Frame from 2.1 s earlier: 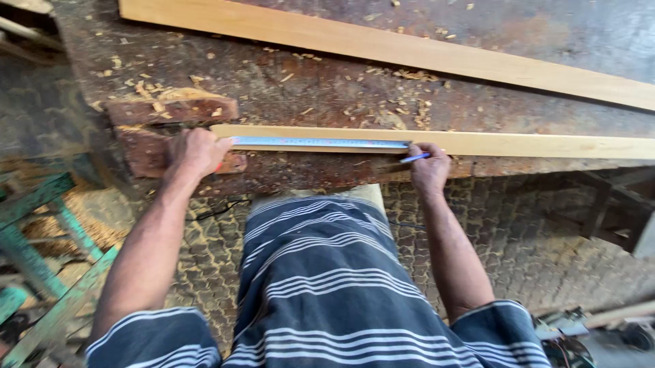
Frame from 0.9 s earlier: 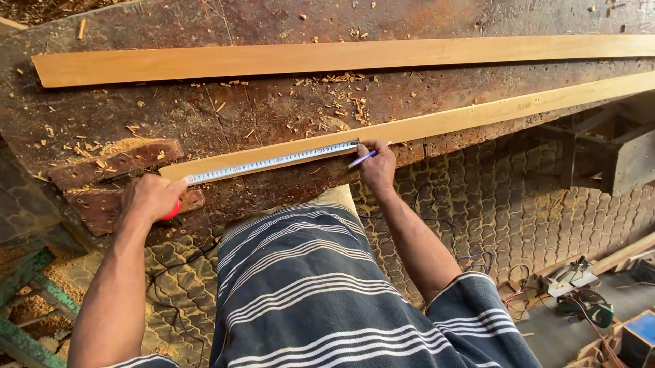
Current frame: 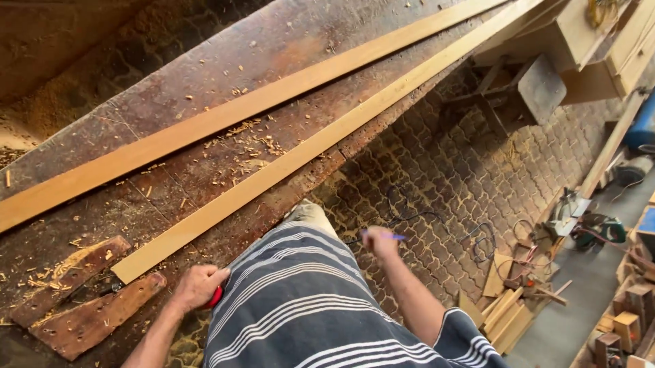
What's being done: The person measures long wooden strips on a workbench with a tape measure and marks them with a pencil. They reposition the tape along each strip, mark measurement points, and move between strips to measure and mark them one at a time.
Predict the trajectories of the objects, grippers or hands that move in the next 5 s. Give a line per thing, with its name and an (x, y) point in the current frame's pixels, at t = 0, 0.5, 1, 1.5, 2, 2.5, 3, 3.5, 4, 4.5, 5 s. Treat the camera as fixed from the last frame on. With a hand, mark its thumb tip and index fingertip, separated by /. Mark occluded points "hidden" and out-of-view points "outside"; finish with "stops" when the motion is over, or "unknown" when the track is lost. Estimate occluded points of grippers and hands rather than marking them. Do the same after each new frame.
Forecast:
red tape measure: (214, 296) (333, 241) (378, 151) (382, 152) (419, 184) (427, 192) (426, 190) (424, 187) (381, 210) (325, 240) hidden
blue pencil: (390, 237) (452, 138) (445, 129) (457, 75) (443, 77) (436, 91) (464, 80) (474, 102) (432, 152) (332, 197) (313, 189)
left hand: (226, 271)/(214, 287) (338, 221)/(328, 231) (379, 134)/(369, 142) (381, 132)/(372, 145) (407, 168)/(403, 181) (414, 178)/(413, 191) (430, 178)/(430, 191) (431, 178)/(425, 190) (399, 228)/(392, 237) (329, 234)/(311, 233) (306, 209)/(292, 197)
right hand: (367, 235)/(369, 240) (442, 135)/(438, 139) (434, 123)/(431, 121) (446, 85)/(449, 66) (437, 88)/(430, 72) (434, 100)/(425, 86) (453, 88)/(451, 73) (462, 106)/(452, 108) (424, 160)/(413, 151) (328, 205)/(312, 189) (310, 200)/(294, 184)

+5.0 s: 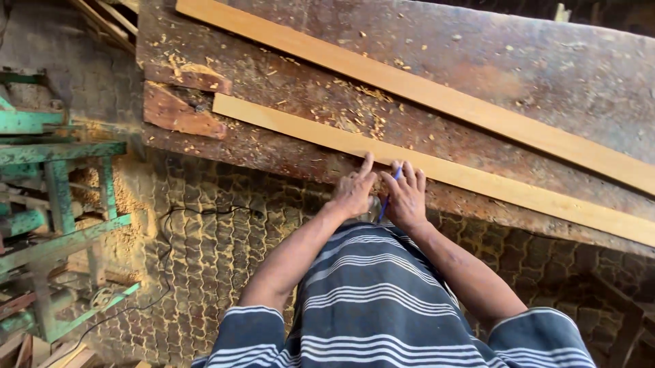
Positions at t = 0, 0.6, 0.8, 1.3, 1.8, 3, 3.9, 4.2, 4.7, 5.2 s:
red tape measure: hidden hidden hidden hidden hidden (260, 144) (254, 142) (252, 142) (246, 168) (141, 145)
blue pencil: (390, 192) (388, 184) (393, 182) (399, 183) (397, 181) (363, 164) (357, 164) (355, 162) (277, 172) (242, 137)
left hand: (370, 199)/(371, 180) (375, 189)/(373, 176) (376, 193)/(377, 176) (379, 196)/(381, 181) (374, 194)/(378, 178) (265, 146)/(258, 132) (261, 149)/(257, 130) (256, 145)/(250, 125) (245, 180)/(256, 156) (171, 142)/(165, 148)
right hand: (380, 196)/(382, 174) (380, 181)/(391, 162) (387, 181)/(399, 160) (391, 183)/(404, 162) (389, 180)/(401, 161) (356, 164)/(365, 143) (346, 162)/(362, 141) (340, 159)/(359, 141) (257, 171)/(260, 167) (226, 137)/(231, 132)

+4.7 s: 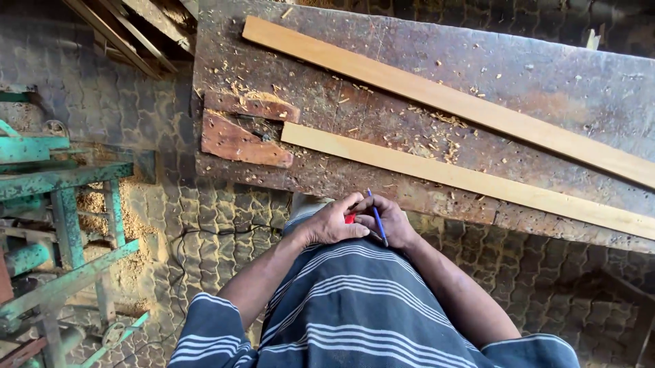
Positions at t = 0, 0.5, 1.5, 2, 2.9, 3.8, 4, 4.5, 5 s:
red tape measure: (350, 218) (221, 195) (190, 174) (189, 185) (285, 134) (289, 150) (290, 162) (275, 169) (223, 152)
blue pencil: (378, 218) (338, 183) (314, 147) (314, 158) (308, 143) (520, 220) (525, 198) (513, 215) (352, 172)
long pale wooden strip: (471, 180) (471, 180) (445, 168) (432, 172) (517, 202) (552, 231) (556, 207) (524, 184) (458, 170)
left hand: (364, 235)/(364, 206) (249, 188)/(238, 193) (220, 162)/(206, 171) (204, 179)/(186, 186) (295, 106)/(293, 125) (300, 125)/(295, 139) (298, 139)/(293, 152) (285, 146)/(279, 159) (252, 143)/(232, 148)
right hand: (357, 218)/(357, 212) (320, 184)/(324, 178) (303, 152)/(313, 129) (305, 158)/(307, 135) (293, 146)/(299, 126) (520, 204)/(513, 221) (524, 187)/(526, 211) (519, 201)/(510, 209) (340, 166)/(347, 149)

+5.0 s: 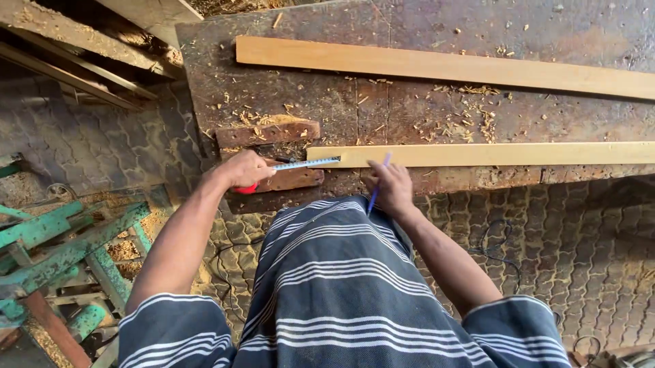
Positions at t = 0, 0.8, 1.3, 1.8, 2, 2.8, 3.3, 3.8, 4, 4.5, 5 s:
red tape measure: (248, 187) (291, 169) (288, 166) (290, 165) (290, 165) (292, 163) stops
blue pencil: (378, 184) (348, 175) (339, 173) (339, 172) (339, 172) (354, 182) (352, 183) (346, 183) stops
right hand: (365, 179)/(369, 163) (335, 170)/(337, 161) (326, 168)/(329, 161) (326, 168)/(329, 162) (325, 169)/(329, 162) (342, 171)/(340, 162) (339, 174)/(340, 169) (336, 175)/(335, 170) stops

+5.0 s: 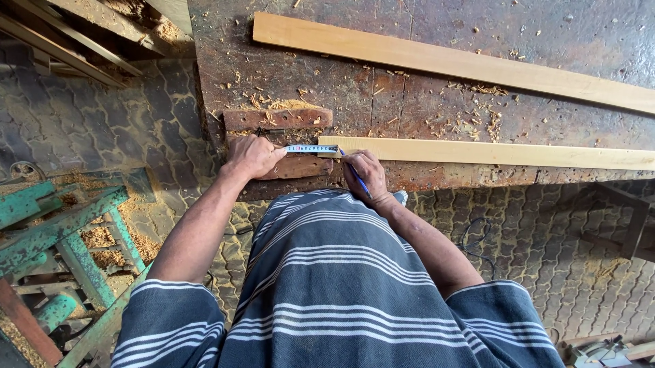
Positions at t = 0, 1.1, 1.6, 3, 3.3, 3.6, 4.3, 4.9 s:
red tape measure: (301, 148) (301, 150) (302, 150) (304, 149) (304, 150) (306, 150) (361, 145) (365, 142)
blue pencil: (355, 174) (356, 174) (359, 175) (360, 177) (360, 178) (361, 179) (413, 153) (412, 150)
left hand: (285, 152)/(270, 166) (286, 153)/(268, 167) (288, 154)/(268, 168) (290, 154)/(271, 168) (290, 153)/(271, 167) (291, 155)/(271, 167) (348, 150)/(329, 160) (349, 145)/(330, 158)
right hand: (346, 164)/(344, 159) (347, 165)/(345, 160) (347, 165)/(348, 159) (348, 162)/(348, 157) (348, 163)/(349, 158) (351, 166)/(351, 162) (401, 152)/(406, 138) (401, 148)/(403, 139)

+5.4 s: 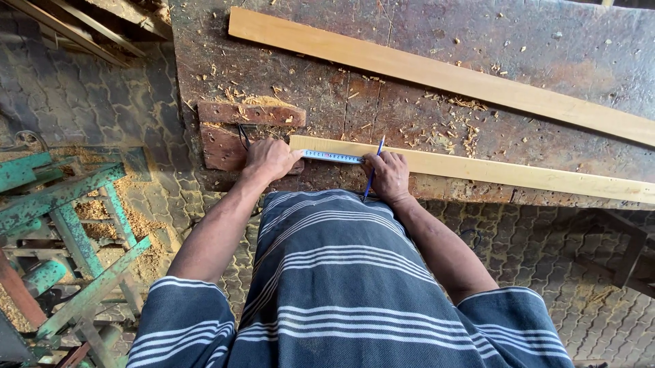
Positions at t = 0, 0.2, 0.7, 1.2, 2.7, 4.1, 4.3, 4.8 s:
red tape measure: (321, 155) (320, 154) (321, 155) (320, 155) (290, 176) (282, 196) (278, 213) (274, 217)
blue pencil: (375, 168) (374, 168) (374, 168) (372, 168) (378, 185) (369, 164) stops
left hand: (303, 155)/(283, 167) (302, 153)/(284, 164) (305, 153)/(286, 163) (305, 153)/(286, 164) (308, 153)/(289, 164) (306, 177)/(286, 186) (304, 196)/(284, 207) (304, 200)/(284, 209)

